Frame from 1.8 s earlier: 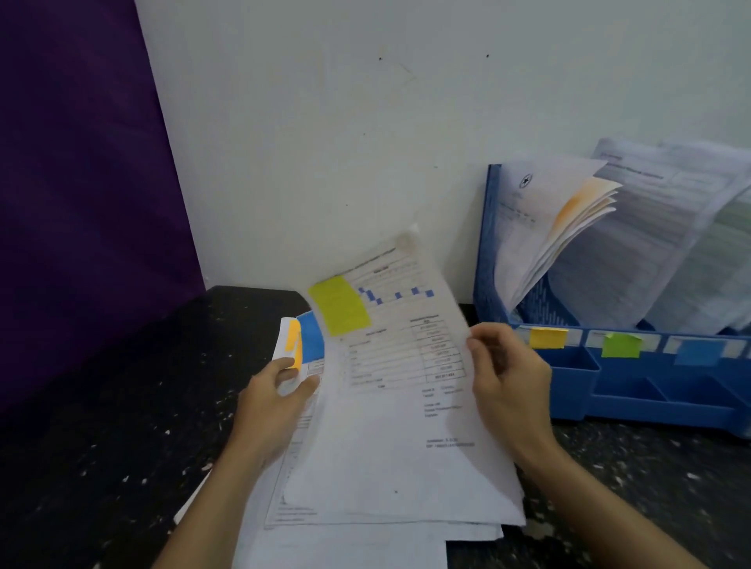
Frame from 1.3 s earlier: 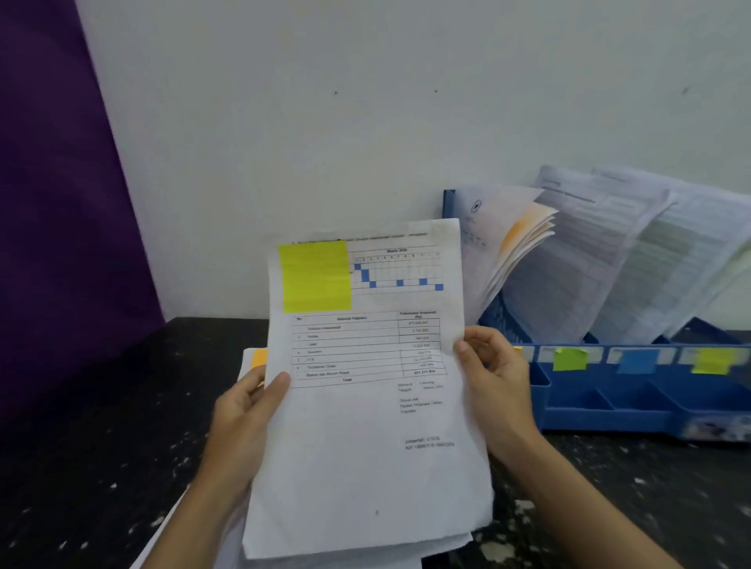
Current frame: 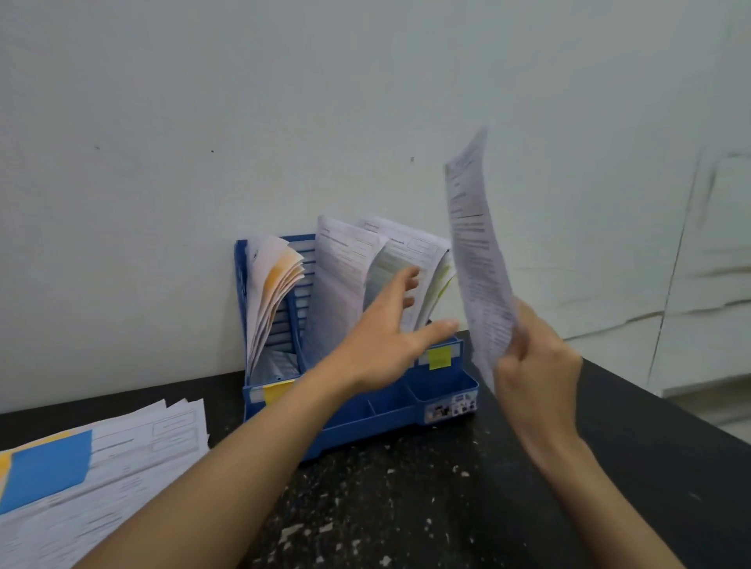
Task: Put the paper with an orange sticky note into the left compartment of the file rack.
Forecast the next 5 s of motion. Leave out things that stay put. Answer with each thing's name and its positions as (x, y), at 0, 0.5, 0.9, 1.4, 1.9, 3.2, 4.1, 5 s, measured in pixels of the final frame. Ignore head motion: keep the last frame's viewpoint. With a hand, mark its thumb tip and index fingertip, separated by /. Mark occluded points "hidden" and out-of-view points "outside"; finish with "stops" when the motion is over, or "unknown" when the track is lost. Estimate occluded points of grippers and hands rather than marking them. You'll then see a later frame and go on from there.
paper with yellow sticky note: (481, 258) (531, 232) (520, 246) (515, 235) (540, 230) (435, 289) (435, 288) (471, 281)
bundle of papers with small printed squares: (437, 287) (437, 287) (437, 287) (437, 287) (443, 271) (433, 290) (429, 288) (452, 268)
left hand: (460, 318)/(422, 259) (398, 395)/(406, 335) (396, 399)/(403, 346) (435, 348)/(445, 333) (417, 337)/(434, 314) (397, 354)/(406, 336) (402, 347)/(407, 316) (405, 348)/(410, 314)
right hand: (501, 329)/(502, 283) (522, 287)/(517, 279) (505, 296)/(506, 287) (506, 287)/(501, 277) (527, 280)/(525, 267) (420, 343)/(404, 328) (417, 332)/(419, 316) (447, 300)/(447, 303)

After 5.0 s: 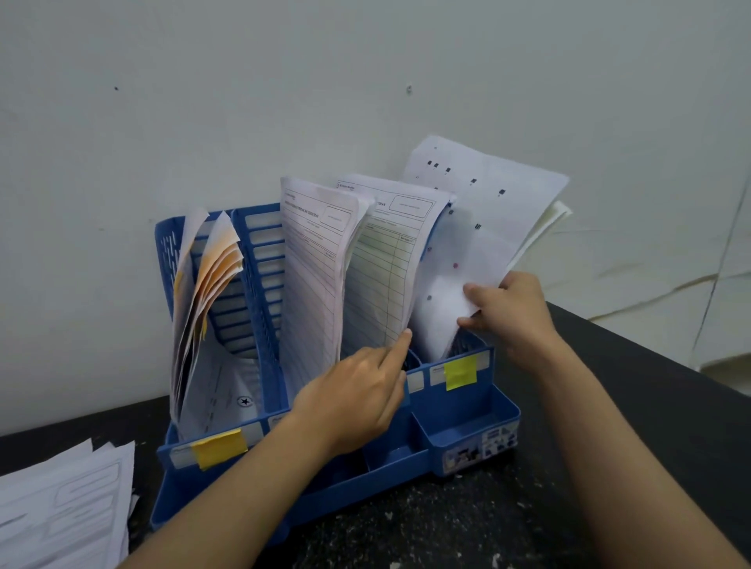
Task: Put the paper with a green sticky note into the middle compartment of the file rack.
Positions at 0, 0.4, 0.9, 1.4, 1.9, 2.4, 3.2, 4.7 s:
paper with yellow sticky note: (507, 258) (512, 252) (493, 249) (486, 241) stops
form with blue sticky note: (59, 516) (59, 516) (59, 516) (59, 516) (59, 516) (59, 516) outside outside
bundle of papers with small printed squares: (475, 241) (472, 253) (468, 257) stops
left hand: (409, 367)/(415, 313) (410, 364)/(418, 313) (411, 366)/(422, 313) (411, 366)/(426, 313) (410, 364)/(423, 320) (207, 463)/(226, 406) outside outside
right hand: (468, 287)/(468, 291) (467, 280)/(491, 265) (448, 301)/(468, 304) (473, 310)/(479, 317) (468, 299)/(501, 286) (322, 390)/(314, 382) outside/(115, 538) (41, 460)/(12, 466)

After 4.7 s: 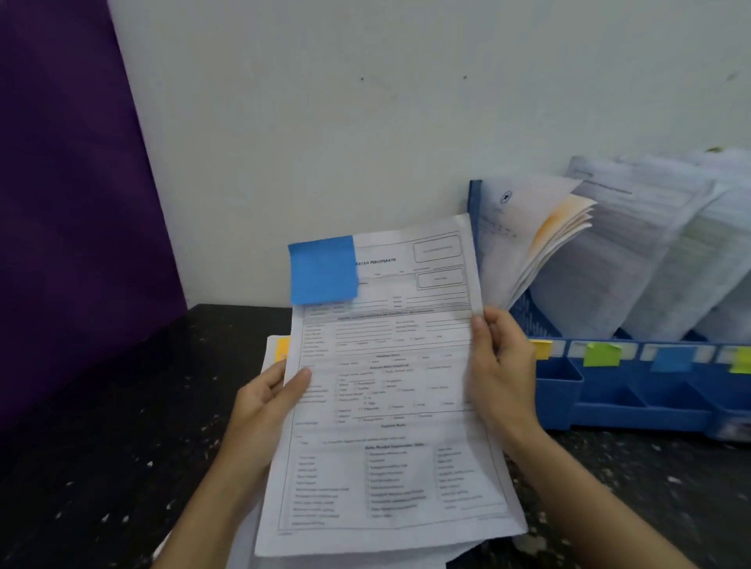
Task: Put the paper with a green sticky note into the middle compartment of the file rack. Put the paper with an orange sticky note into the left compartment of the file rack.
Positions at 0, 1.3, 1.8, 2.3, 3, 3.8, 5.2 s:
form with blue sticky note: (387, 393) (582, 238) (646, 292) outside (742, 218) (663, 259) (670, 267)
left hand: (312, 375)/(322, 361) (694, 328)/(718, 188) (683, 383)/(699, 286) (658, 378)/(659, 308) (634, 407)/(623, 319) (644, 397)/(627, 318) (538, 377)/(553, 342)
right hand: (473, 315)/(457, 313) (647, 242)/(666, 168) outside outside outside (659, 310)/(670, 310) (566, 350)/(557, 352)

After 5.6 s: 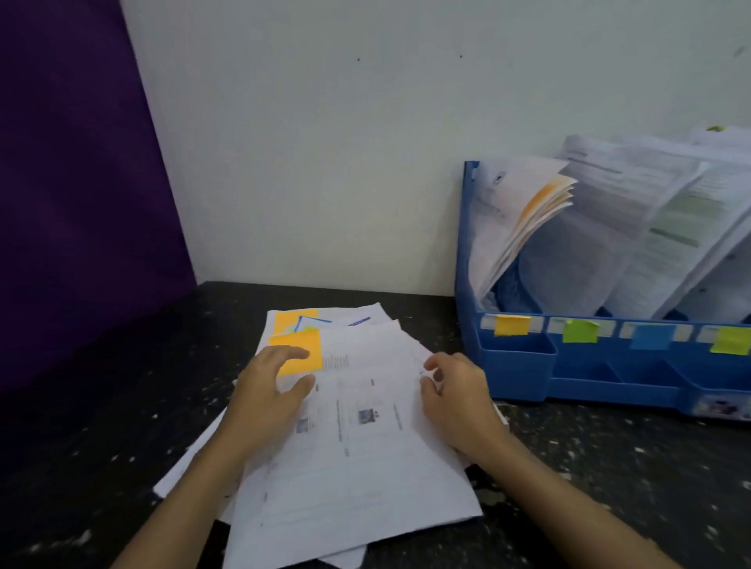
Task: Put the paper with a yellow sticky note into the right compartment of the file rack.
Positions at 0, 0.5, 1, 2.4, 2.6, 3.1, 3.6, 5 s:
paper with orange sticky note and small photos: (352, 434) (360, 444) (368, 400) (448, 178) (476, 155) (570, 159) (542, 210) (532, 227)
left hand: (308, 373)/(310, 352) (299, 388)/(291, 357) (293, 364)/(293, 344) (409, 205)/(425, 146) (438, 188)/(445, 133) (547, 213)/(553, 159) (552, 299)/(549, 231) (533, 295)/(519, 275)
right hand: (423, 371)/(421, 358) (433, 378)/(427, 371) (445, 346)/(448, 331) (470, 282)/(468, 247) (481, 275)/(475, 246) (583, 238)/(582, 203) (572, 249)/(553, 219) (550, 253)/(556, 252)

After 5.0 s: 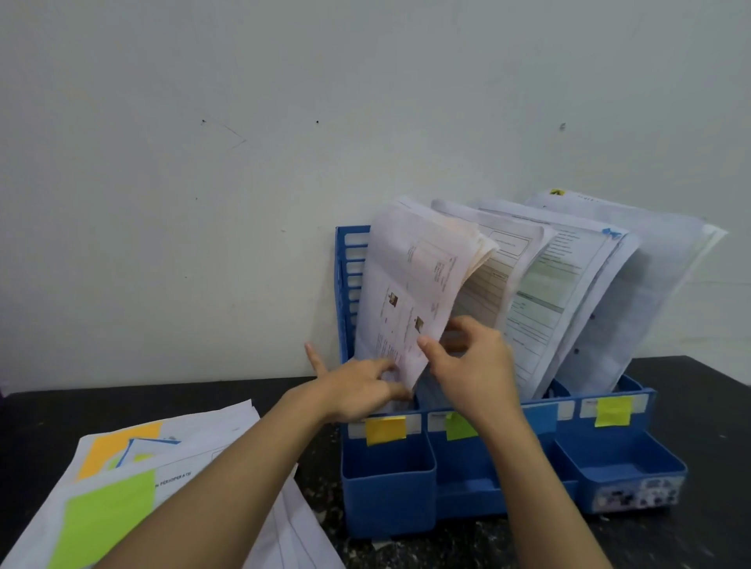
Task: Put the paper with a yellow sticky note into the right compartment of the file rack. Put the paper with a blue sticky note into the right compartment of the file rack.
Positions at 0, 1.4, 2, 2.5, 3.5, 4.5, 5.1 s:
form with green sticky note: (188, 510) (188, 510) (188, 510) (188, 510) outside (308, 515) (474, 313)
left hand: (413, 380)/(401, 353) (444, 308)/(416, 241) (364, 352)/(348, 274) (135, 532)/(141, 484) (27, 564)/outside (240, 443)/(255, 393) (446, 408)/(374, 287)
right hand: (420, 333)/(426, 330) (464, 315)/(454, 320) (436, 359)/(421, 365) (274, 533)/(267, 517) (260, 527)/(245, 506) (454, 466)/(467, 431) (556, 489)/(519, 383)

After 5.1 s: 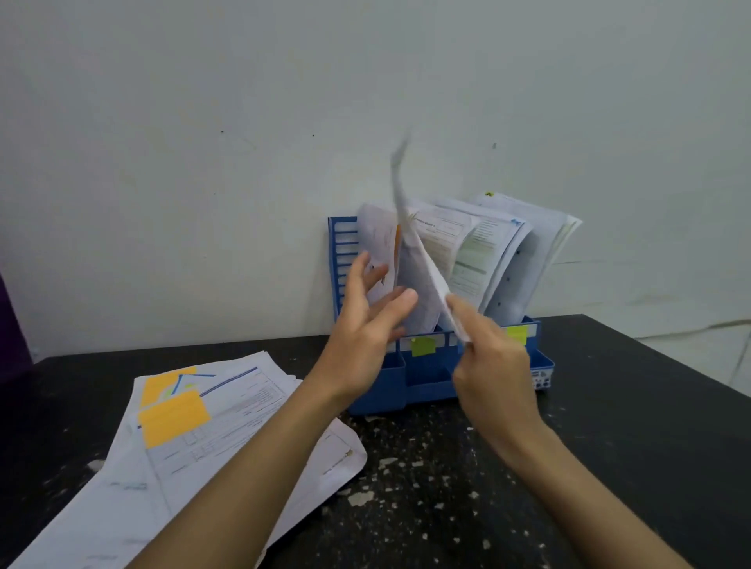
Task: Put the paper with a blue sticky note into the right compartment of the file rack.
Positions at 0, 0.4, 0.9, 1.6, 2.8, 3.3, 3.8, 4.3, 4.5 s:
form with green sticky note: (422, 252) (480, 214) (429, 250) (434, 266) (428, 271) stops
form with orange sticky note and blue stripe: (241, 452) (241, 452) (241, 452) (241, 452) (241, 452) (245, 465) (243, 462) (242, 449) (262, 418)
left hand: (410, 289)/(375, 243) (403, 345)/(377, 290) (391, 369)/(375, 324) (391, 369)/(373, 322) (193, 445)/(181, 419) (180, 433)/(144, 398) (167, 428)/(177, 414) (167, 413)/(173, 397) (207, 405)/(212, 381)
right hand: (463, 342)/(446, 292) (505, 262)/(493, 225) (442, 268)/(436, 243) (446, 287)/(463, 287) (287, 420)/(298, 384) (315, 397)/(307, 395) (314, 395)/(308, 394) (315, 380)/(309, 378) (339, 344)/(335, 344)

